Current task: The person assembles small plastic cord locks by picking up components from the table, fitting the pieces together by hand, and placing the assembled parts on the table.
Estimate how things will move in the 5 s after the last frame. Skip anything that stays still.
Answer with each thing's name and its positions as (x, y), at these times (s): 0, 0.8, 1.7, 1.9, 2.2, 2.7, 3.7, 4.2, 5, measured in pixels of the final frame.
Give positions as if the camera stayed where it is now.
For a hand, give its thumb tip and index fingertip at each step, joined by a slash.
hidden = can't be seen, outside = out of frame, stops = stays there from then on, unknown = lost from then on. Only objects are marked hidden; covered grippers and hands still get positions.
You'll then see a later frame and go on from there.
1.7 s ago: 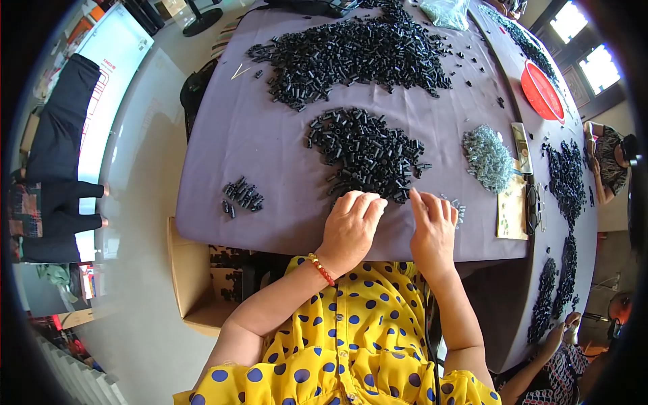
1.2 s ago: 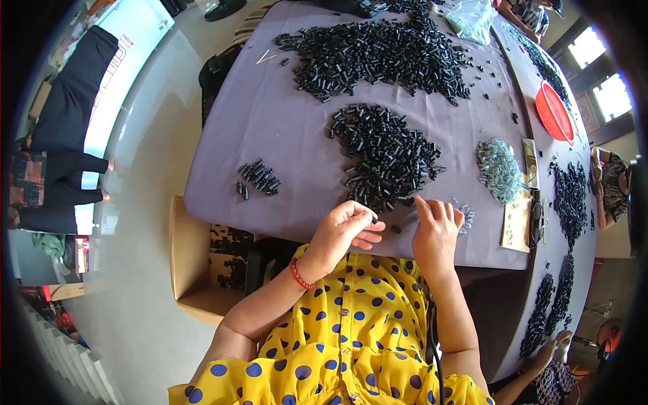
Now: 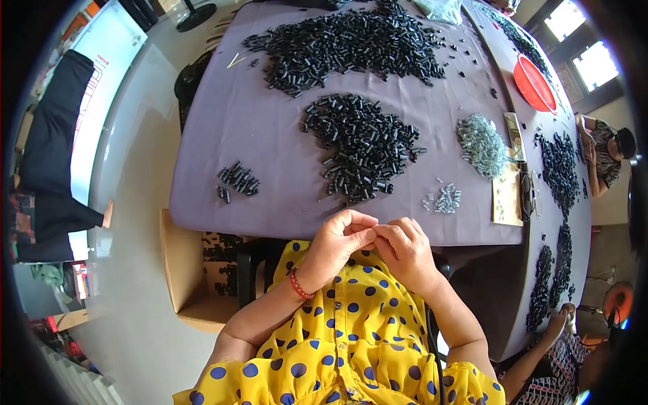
black cord lock plunger: hidden hidden hidden hidden hidden hidden (382, 195) (383, 218) (377, 223)
left hand: (370, 229)/(374, 223) (371, 232)/(376, 225) (361, 218)/(371, 222) (363, 220)/(372, 224) (365, 223)/(372, 227) (364, 222)/(371, 226) stops
right hand: (381, 238)/(381, 227) (427, 211)/(432, 209) (383, 232)/(382, 222) (384, 233)/(379, 222) (385, 234)/(378, 220) (390, 219)/(389, 210) (390, 198)/(389, 190) (388, 221)/(383, 212) (383, 222)/(377, 216)

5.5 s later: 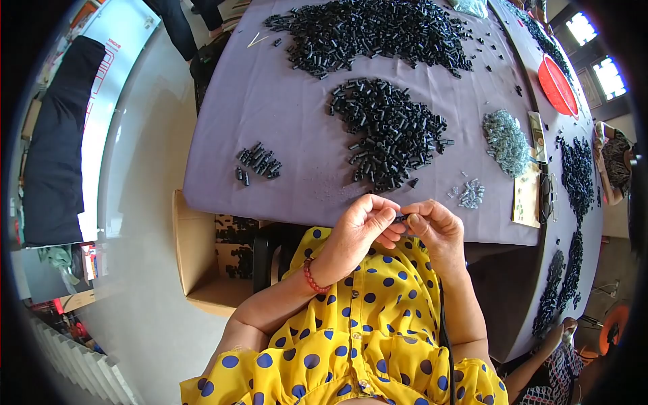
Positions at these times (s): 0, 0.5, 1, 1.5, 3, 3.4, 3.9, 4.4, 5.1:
black cord lock housing: (398, 219) (401, 222) (403, 227) (408, 228) (405, 228) hidden hidden hidden hidden
black cord lock plunger: (405, 217) (405, 221) (407, 225) (410, 228) (409, 230) hidden hidden hidden hidden
left hand: (389, 209)/(397, 210) (394, 217)/(399, 213) (396, 219)/(398, 212) (400, 227)/(406, 219) (397, 219)/(406, 215) (311, 170)/(300, 153) (247, 161)/(239, 148) (333, 176)/(327, 156) (377, 206)/(378, 196)
right hand: (409, 217)/(404, 211) (412, 221)/(409, 216) (414, 225)/(411, 221) (407, 236)/(407, 220) (398, 236)/(405, 212) (413, 219)/(411, 203) (411, 216)/(407, 208) (410, 220)/(406, 210) (469, 180)/(473, 175)

